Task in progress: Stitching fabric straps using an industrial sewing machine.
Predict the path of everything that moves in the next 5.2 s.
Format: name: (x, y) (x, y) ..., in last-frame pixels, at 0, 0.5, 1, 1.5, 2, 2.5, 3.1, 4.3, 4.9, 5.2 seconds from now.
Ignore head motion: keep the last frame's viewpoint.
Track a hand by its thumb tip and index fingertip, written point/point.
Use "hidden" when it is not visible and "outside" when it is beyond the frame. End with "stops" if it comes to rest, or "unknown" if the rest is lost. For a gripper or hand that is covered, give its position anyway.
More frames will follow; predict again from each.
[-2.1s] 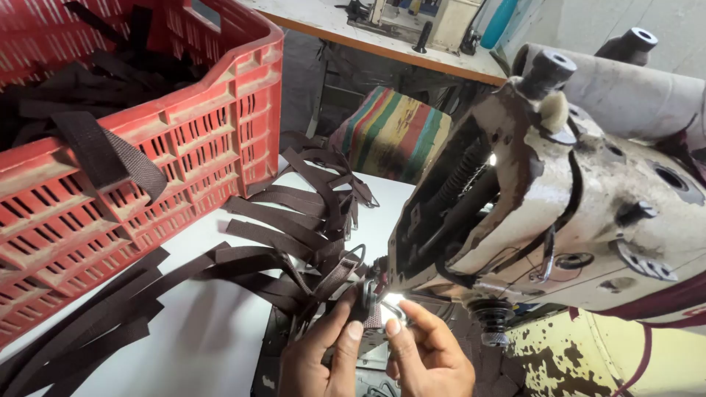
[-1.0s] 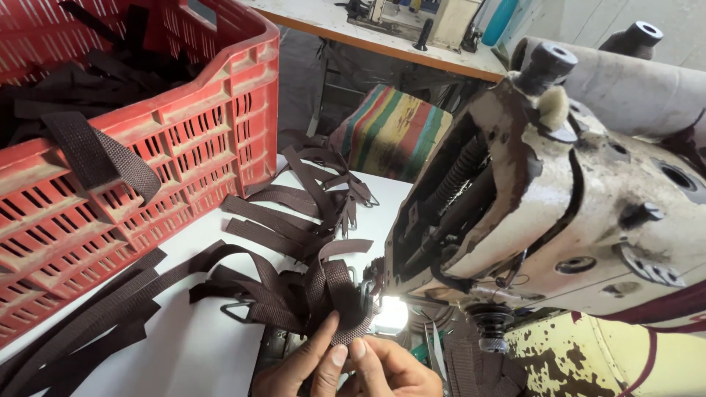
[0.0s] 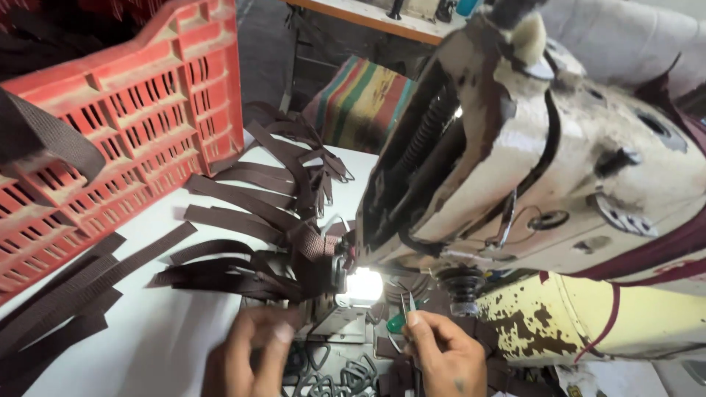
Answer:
short brown webbing strap: hidden hidden hidden outside outside outside (282, 388) (331, 341) (325, 318) (326, 323)
dark triangular ring: hidden hidden hidden (355, 382) (333, 391) (310, 396) hidden hidden hidden hidden
long brown webbing strap: (55, 351) (55, 351) (55, 351) (55, 351) (55, 351) (55, 351) (55, 351) (55, 351) (55, 351) (21, 356)
left hand: (285, 336)/(287, 329) (276, 302)/(277, 299) (311, 396)/(318, 371) (301, 390)/(303, 388) outside/(316, 391) outside (295, 363)/(286, 329) (330, 320)/(326, 297) (282, 302)/(290, 288) (112, 344)/(97, 313)
right hand: (414, 321)/(407, 323) (389, 364)/(389, 351) (401, 335)/(412, 344) (352, 393)/(352, 374) (349, 390)/(339, 380) outside/(328, 395) (369, 387)/(367, 382) (348, 350)/(344, 365) (363, 333)/(345, 330) unknown

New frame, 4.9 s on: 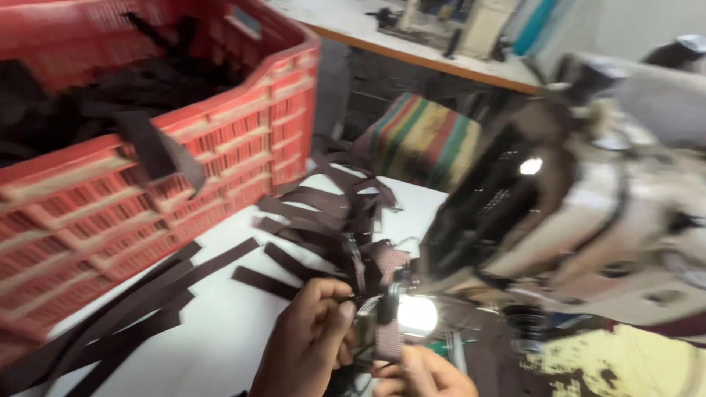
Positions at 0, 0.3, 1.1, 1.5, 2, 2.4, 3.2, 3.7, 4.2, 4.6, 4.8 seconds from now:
short brown webbing strap: (387, 336) (388, 341) (388, 341) (386, 342) (384, 340) (387, 340) (383, 341) (378, 335) (379, 302) (381, 290) (383, 285)
dark triangular ring: hidden hidden hidden (388, 377) (385, 378) (385, 379) (383, 380) (380, 360) (383, 327) stops
long brown webbing strap: (124, 339) (119, 338) (416, 377) (415, 348) (407, 348) (398, 344) (417, 361) (414, 354) (421, 329) stops
left hand: (341, 317)/(348, 305) (187, 338)/(178, 308) (377, 382)/(361, 334) (383, 358)/(379, 364) (382, 354)/(376, 367) (382, 356)/(376, 369) (377, 344)/(383, 336) (374, 324)/(380, 311) (378, 298)/(388, 283) (381, 295)/(390, 283) (375, 297)/(395, 275)

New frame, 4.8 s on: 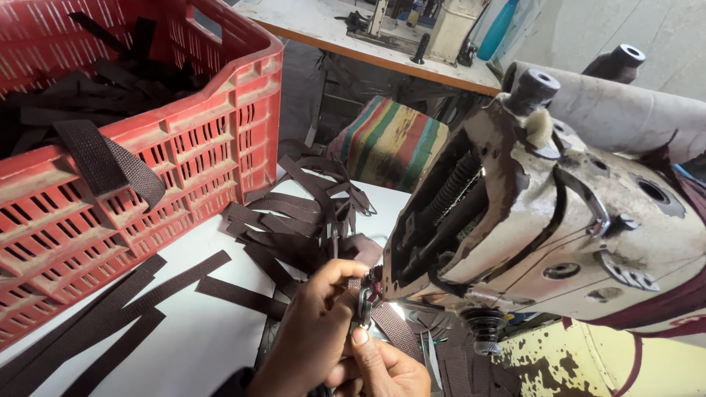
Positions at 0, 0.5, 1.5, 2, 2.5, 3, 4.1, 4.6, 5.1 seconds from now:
short brown webbing strap: (356, 287) (370, 321) (351, 302) (361, 335) (354, 286) (340, 266) stops
dark triangular ring: (363, 325) (387, 321) (383, 311) hidden hidden hidden hidden hidden hidden
long brown webbing strap: (397, 330) (327, 282) (332, 262) (338, 258) hidden hidden hidden hidden hidden
short brown webbing strap: hidden hidden hidden hidden hidden (455, 364) outside outside outside
left hand: (350, 300)/(369, 276) (348, 342)/(354, 305) (342, 306)/(354, 289) (372, 367)/(364, 344) (370, 373)/(359, 326) (343, 336)/(335, 314) outside/(326, 378) outside outside
right hand: (362, 337)/(341, 356) (389, 337)/(393, 318) (389, 320)/(396, 316) (364, 361)/(359, 361) (391, 344)/(380, 354) (465, 377)/(473, 362) outside/(381, 393) outside/(355, 395) outside/(360, 392)

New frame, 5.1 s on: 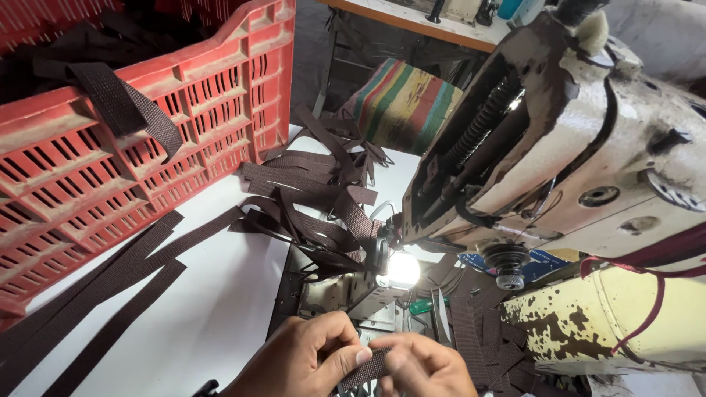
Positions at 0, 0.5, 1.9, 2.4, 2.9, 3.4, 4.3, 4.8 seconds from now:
short brown webbing strap: (364, 369) (348, 349) (374, 296) (384, 288) (384, 288) (375, 292) (378, 299) (376, 305)
long brown webbing strap: (124, 320) (124, 320) (124, 320) (125, 325) (297, 323) (423, 315) (393, 301) (409, 313)
left hand: (361, 355)/(344, 364) (342, 321)/(349, 308) (361, 275)/(365, 254) (192, 301)/(174, 272) (287, 334)/(284, 312) (377, 313)/(371, 311) (375, 307)/(362, 304) (369, 296)/(372, 292)
right hand: (392, 357)/(376, 344) (394, 387)/(375, 386) (379, 304)/(370, 317) unknown

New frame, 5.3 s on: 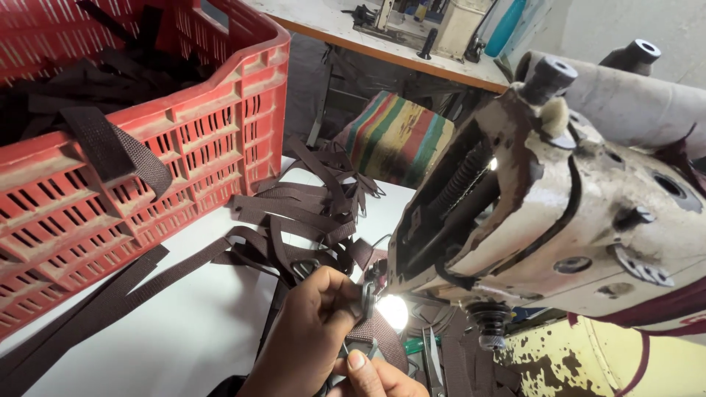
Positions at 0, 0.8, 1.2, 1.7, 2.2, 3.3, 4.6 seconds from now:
short brown webbing strap: (360, 329) (358, 294) (364, 300) (355, 307) (345, 294) (364, 310) (348, 274)
dark triangular ring: (359, 351) (363, 322) (370, 327) (386, 312) (387, 307) hidden hidden
long brown webbing strap: (389, 340) (399, 322) (403, 314) (360, 258) (364, 249) (366, 249) (357, 241)
left hand: (352, 314)/(360, 306) (357, 290)/(365, 283) (352, 309)/(376, 284) (356, 324)/(368, 285) (351, 301)/(348, 272) (373, 347)/(365, 307) outside
right hand: (358, 359)/(334, 366) (365, 332)/(339, 343) (372, 339)/(359, 355) (396, 318)/(398, 312) (399, 311)/(398, 310) (376, 342)/(369, 352) (347, 396)/(349, 385)

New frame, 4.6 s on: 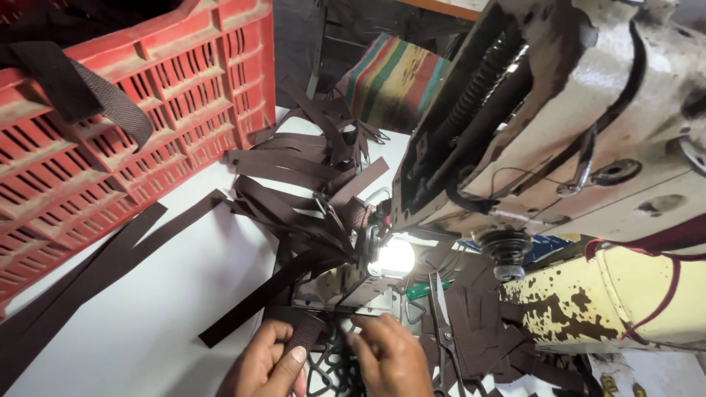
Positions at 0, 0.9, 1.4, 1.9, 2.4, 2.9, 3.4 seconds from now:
short brown webbing strap: (303, 334) (325, 327) (335, 337) (346, 349) (372, 356) (355, 333) (355, 343)
dark triangular ring: hidden (359, 343) (371, 345) (384, 348) (346, 343) hidden hidden
left hand: (298, 358)/(304, 342) (304, 345)/(314, 315) unknown

